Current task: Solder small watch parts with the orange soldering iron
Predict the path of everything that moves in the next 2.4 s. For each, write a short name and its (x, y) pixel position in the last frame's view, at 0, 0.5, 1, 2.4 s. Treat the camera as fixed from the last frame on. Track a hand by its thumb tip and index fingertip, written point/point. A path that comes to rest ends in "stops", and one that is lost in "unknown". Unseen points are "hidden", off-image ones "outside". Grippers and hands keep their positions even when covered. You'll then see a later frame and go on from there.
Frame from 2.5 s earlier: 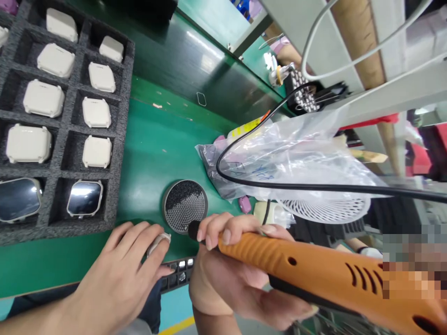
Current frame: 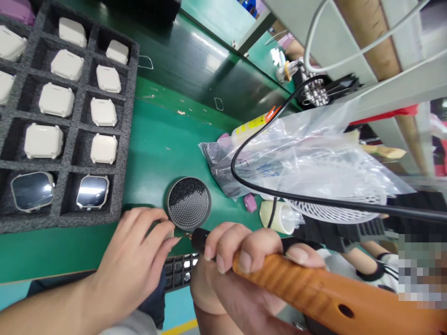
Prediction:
orange soldering iron: (332, 301) (288, 283) (259, 272) (290, 265)
left hand: (169, 236)/(175, 227) (165, 248)/(173, 239) (163, 246)/(173, 237) (156, 248)/(173, 237)
right hand: outside/(294, 255) outside/(261, 247) (236, 288)/(200, 249) (350, 317)/(264, 230)

